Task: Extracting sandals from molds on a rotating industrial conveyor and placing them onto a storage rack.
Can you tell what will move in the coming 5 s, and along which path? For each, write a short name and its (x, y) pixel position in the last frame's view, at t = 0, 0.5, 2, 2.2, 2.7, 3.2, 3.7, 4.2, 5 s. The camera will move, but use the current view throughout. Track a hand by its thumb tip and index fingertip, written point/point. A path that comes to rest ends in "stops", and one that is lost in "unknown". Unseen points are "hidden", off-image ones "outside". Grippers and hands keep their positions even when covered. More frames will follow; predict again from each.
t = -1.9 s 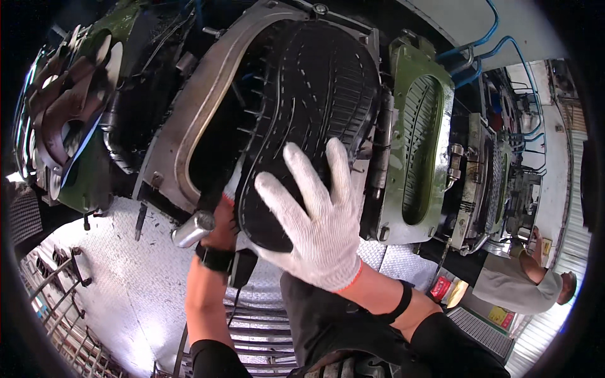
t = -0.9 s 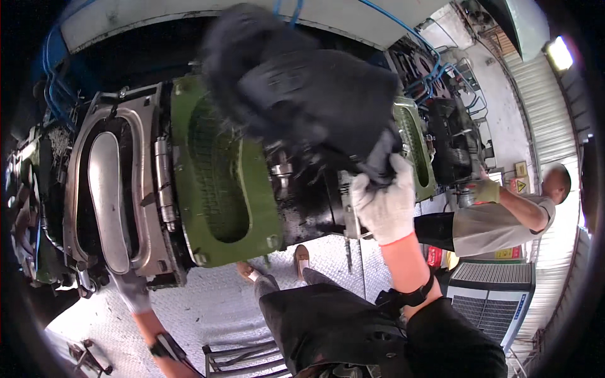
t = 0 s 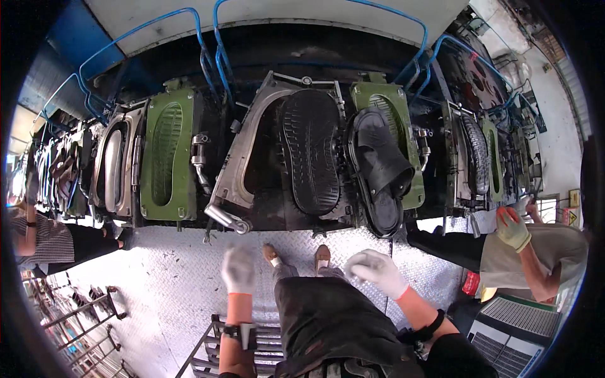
black sandal: (381, 170) (381, 170) (418, 189) (409, 226) outside hidden hidden hidden hidden
black sandal: (312, 151) (309, 149) (361, 171) (361, 206) outside hidden hidden hidden hidden
black sandal: (475, 151) (475, 151) (475, 151) (475, 151) (475, 151) (475, 151) (475, 151) (475, 151) (469, 173)
hinged metal mold frame: hidden hidden hidden hidden hidden (489, 197) (472, 189) (441, 164) (441, 164)
left hand: (231, 248)/(235, 235) (295, 170)/(305, 163) (400, 180)/(390, 179) (398, 216)/(389, 218) outside (351, 360)/(342, 353) (421, 237)/(424, 239) (434, 222)/(429, 217) (425, 175)/(422, 171)
right hand: (358, 259)/(351, 257) (302, 206)/(302, 172) (409, 221)/(410, 201) (429, 248)/(416, 230) (425, 321)/(409, 318) (457, 296)/(448, 290) (492, 242)/(491, 232) (484, 217)/(492, 201) (473, 224)/(483, 203)

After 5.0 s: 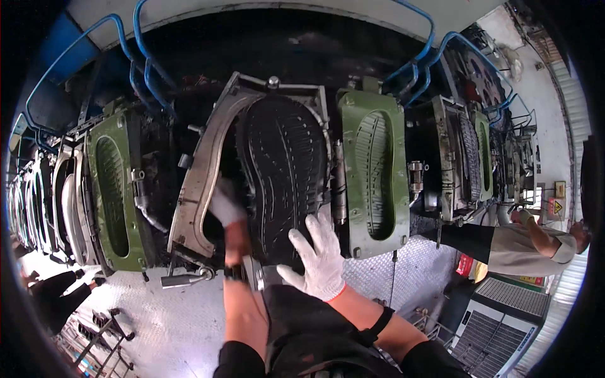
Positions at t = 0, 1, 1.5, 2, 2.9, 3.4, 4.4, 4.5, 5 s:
black sandal: (284, 175) (285, 177) (290, 178) (397, 113) (489, 182) stops
hinged metal mold frame: hidden (442, 161) (442, 161) (442, 161) (442, 161) (419, 169) (422, 170) (440, 170) (433, 172)
right hand: (282, 266)/(293, 231) (278, 262)/(271, 226) (274, 254)/(272, 209) (458, 171)/(441, 155) (481, 218)/(476, 214) (474, 221)/(479, 203) (466, 226)/(468, 212) (464, 225)/(461, 215) (452, 250)/(444, 248)

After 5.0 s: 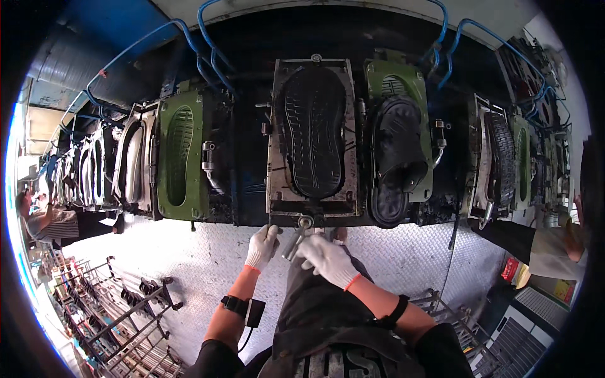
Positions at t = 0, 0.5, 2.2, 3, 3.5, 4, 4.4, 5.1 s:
black sandal: (397, 161) (397, 161) (397, 161) (348, 339) outside outside hidden hidden
black sandal: (313, 132) (313, 132) (441, 169) (362, 305) (434, 369) (443, 371) hidden hidden
hinged metal mold frame: (277, 146) (250, 135) stops
hinged metal mold frame: hidden hidden (472, 167) (472, 167) (472, 167) (472, 167) (472, 167) (460, 162)
left hand: (274, 227)/(280, 233) (267, 233)/(273, 225) (284, 181)/(291, 176) (376, 331)/(353, 334) (452, 372)/(448, 377) (450, 374)/(452, 371) (442, 330)/(437, 325) (365, 233)/(380, 226)
right hand: (302, 252)/(304, 246) (317, 208)/(321, 181) (439, 217)/(439, 195) (454, 275)/(436, 263) (422, 321)/(407, 317) (436, 335)/(422, 333) (484, 313)/(475, 310) (510, 233)/(514, 215)

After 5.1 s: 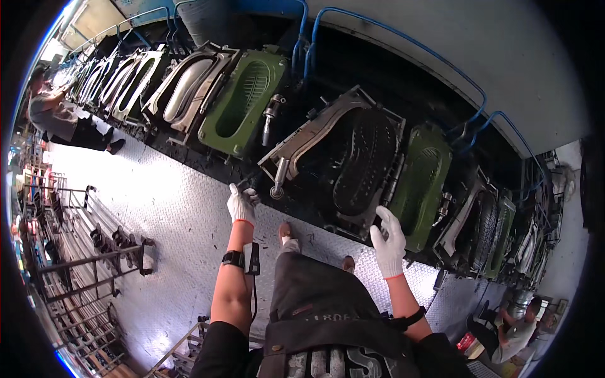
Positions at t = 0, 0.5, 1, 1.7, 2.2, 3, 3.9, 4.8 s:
black sandal: (365, 161) (364, 159) (362, 148) (420, 127) (499, 247) (498, 255) stops
black sandal: (484, 230) (484, 230) (484, 230) (484, 230) (484, 230) (484, 230) (487, 216) (488, 267)
silver metal shoe last: hidden hidden hidden (350, 173) (371, 158) stops
silver metal shoe last: hidden hidden hidden hidden hidden hidden (416, 273) (478, 228)
left hand: (228, 184)/(245, 187) (307, 175)/(307, 174) (315, 193)/(323, 193) (277, 206)/(284, 204) (284, 233)/(290, 234) (434, 225)/(425, 219) (405, 264)/(408, 265) (465, 250)/(463, 244)
right hand: (373, 229)/(381, 209) (334, 207)/(349, 178) (323, 207)/(336, 170) (442, 164)/(448, 150) (494, 279)/(493, 271) (475, 289)/(471, 282) (477, 244)/(491, 223) (480, 296)/(481, 285)

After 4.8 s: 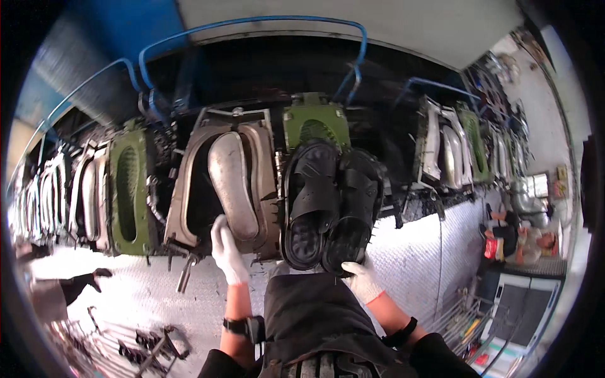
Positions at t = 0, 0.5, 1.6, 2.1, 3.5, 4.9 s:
black sandal: (310, 203) (311, 222) outside outside outside hidden
black sandal: (354, 210) (355, 214) outside outside outside hidden
left hand: (230, 224)/(232, 214) (337, 218)/(331, 220) outside outside outside unknown
right hand: (347, 264)/(348, 244) (365, 262)/(355, 250) (273, 370)/(265, 368) outside unknown

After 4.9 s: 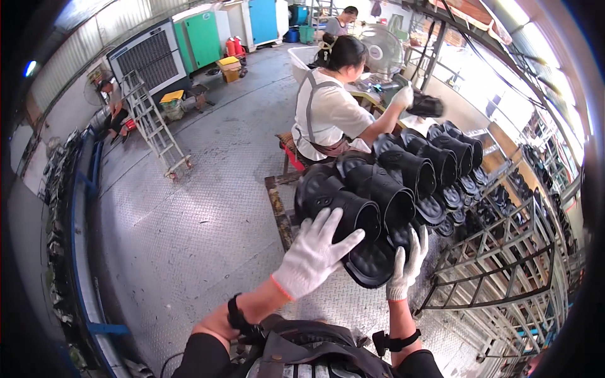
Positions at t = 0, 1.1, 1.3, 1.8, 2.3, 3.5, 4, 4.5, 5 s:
empty wheeled metal rack: (153, 123) (153, 123) (153, 123) (153, 123) (153, 123) (153, 123) (146, 106) (156, 106) (149, 113)
left hand: (339, 264)/(362, 231) (289, 233)/(296, 214) (292, 232)/(300, 213) (300, 235)/(307, 221) (207, 274)/(210, 274) (151, 248)/(156, 250) (121, 234)/(125, 235) (112, 220)/(115, 223) (106, 150)/(109, 150)
right hand: (398, 249)/(412, 230) (436, 241)/(437, 238) (409, 238)/(409, 234) (331, 239)/(331, 235) (240, 244)/(242, 244) (143, 143)/(144, 144) (128, 99)/(129, 93) (139, 100)/(141, 95) (120, 118)/(122, 113)

